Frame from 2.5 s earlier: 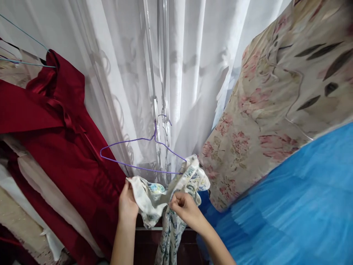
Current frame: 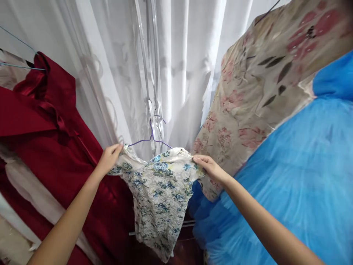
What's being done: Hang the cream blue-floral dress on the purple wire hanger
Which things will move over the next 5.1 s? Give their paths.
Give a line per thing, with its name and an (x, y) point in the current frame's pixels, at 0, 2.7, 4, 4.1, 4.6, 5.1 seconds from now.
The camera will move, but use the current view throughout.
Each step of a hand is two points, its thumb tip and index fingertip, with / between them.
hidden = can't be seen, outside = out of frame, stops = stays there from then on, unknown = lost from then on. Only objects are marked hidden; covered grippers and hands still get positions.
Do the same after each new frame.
cream blue-floral dress: (159, 195) (157, 192) (164, 192) (166, 192) (167, 180) (156, 178)
purple wire hanger: (152, 146) (165, 150) (163, 143) stops
left hand: (123, 146)/(123, 151) (141, 210)/(139, 202) (159, 187)/(160, 179) (158, 167)/(155, 154) (162, 149)/(159, 152) (98, 154)/(93, 157)
right hand: (193, 159)/(191, 164) (160, 203)/(162, 208) (166, 156)/(166, 161) (167, 158)/(168, 163) (163, 156)/(164, 160) (159, 188)/(165, 193)

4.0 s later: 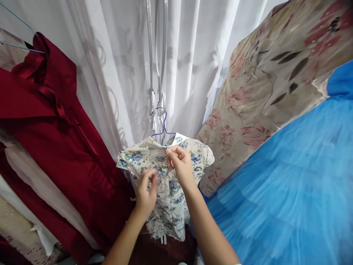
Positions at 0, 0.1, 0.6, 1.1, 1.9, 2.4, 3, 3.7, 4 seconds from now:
cream blue-floral dress: (164, 184) (166, 185) (168, 173) (156, 171) (196, 223) (171, 188) (162, 171) (170, 178) (165, 181)
left hand: (158, 179)/(160, 172) (159, 160)/(156, 147) (164, 142)/(161, 145) (99, 144)/(93, 147) (185, 221)/(186, 210) (152, 190)/(152, 194) (117, 134)/(124, 133) (142, 137)/(141, 141) (142, 142)/(132, 150)
right hand: (168, 150)/(167, 155) (169, 151)/(169, 157) (164, 150)/(165, 154) (158, 180)/(164, 186) (194, 208)/(191, 210) (180, 151)/(179, 152) (185, 145)/(177, 140) (186, 136)/(178, 133) (193, 147)/(187, 140)

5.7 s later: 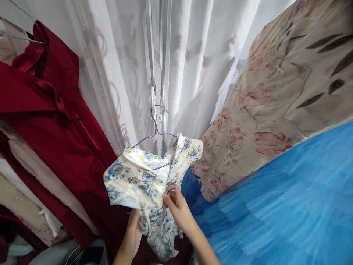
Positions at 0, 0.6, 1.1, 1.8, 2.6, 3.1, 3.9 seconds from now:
cream blue-floral dress: (154, 191) (150, 187) (154, 183) (157, 185) (158, 175) (175, 221) (182, 186)
left hand: (145, 205)/(147, 196) (133, 203)/(127, 197) (159, 207)/(159, 206) (156, 191)/(155, 185) (102, 148)/(102, 156) (174, 188)/(175, 188) (157, 182)/(155, 191)
right hand: (165, 195)/(166, 194) (162, 205)/(165, 212) (155, 201)/(158, 209) (162, 152)/(162, 156) (157, 180)/(161, 184) (173, 195)/(170, 208) (187, 137)/(184, 139)

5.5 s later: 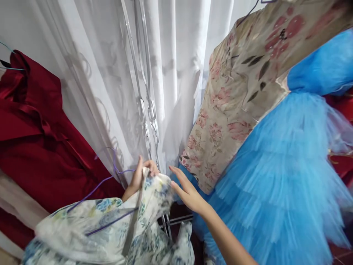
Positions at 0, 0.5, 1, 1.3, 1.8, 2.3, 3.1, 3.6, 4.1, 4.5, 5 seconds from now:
cream blue-floral dress: (121, 232) (168, 207) (159, 197) (155, 191) (153, 192) (164, 182) (164, 171) (168, 173) (178, 195) (175, 222) (182, 205)
purple wire hanger: (109, 195) (170, 148) (156, 148) (156, 147) (159, 142) stops
right hand: (173, 187)/(167, 177) (219, 162)/(208, 161) (218, 167)/(218, 165) (166, 197)/(168, 206) (163, 209)/(168, 217) (170, 160)/(170, 169) (167, 156)/(169, 162) (170, 173)/(173, 178) (181, 186)/(183, 189) (172, 205)/(174, 214) (186, 152)/(184, 153)

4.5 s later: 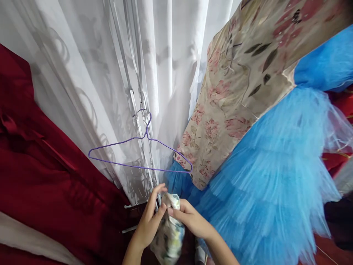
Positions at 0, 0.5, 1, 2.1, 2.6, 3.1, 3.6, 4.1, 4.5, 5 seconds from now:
cream blue-floral dress: (170, 230) (177, 210) (154, 184) (156, 210) (150, 203) (146, 199) (143, 195) (155, 183) (153, 177) (149, 176)
purple wire hanger: (143, 149) (143, 149) (143, 149) (140, 170) (142, 160) (143, 151) (142, 145) stops
left hand: (166, 205)/(167, 190) (145, 215)/(147, 220) (94, 173)/(98, 166) (135, 151)/(138, 153) unknown
right hand: (166, 212)/(169, 221) (183, 151)/(180, 152) (174, 145)/(169, 143) unknown

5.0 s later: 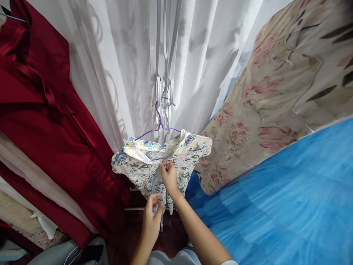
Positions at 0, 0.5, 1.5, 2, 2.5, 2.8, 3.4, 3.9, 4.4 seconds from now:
cream blue-floral dress: (159, 169) (159, 173) (166, 180) (163, 179) (168, 177) (171, 208) (192, 207) (170, 184) (160, 177)
left hand: (162, 202)/(161, 198) (161, 190)/(160, 182) (161, 195)/(162, 195) (152, 140)/(154, 141) (115, 167)/(114, 164) (151, 175)/(154, 174) (169, 207)/(165, 208) (129, 184)/(128, 183) (112, 132)/(118, 127)
right hand: (162, 165)/(163, 166) (163, 184)/(164, 190) (168, 149)/(166, 154) (165, 157)/(171, 164) (170, 180)/(175, 185) (168, 196)/(168, 185) (210, 191)/(213, 195) (188, 144)/(184, 143) (186, 149)/(176, 140)

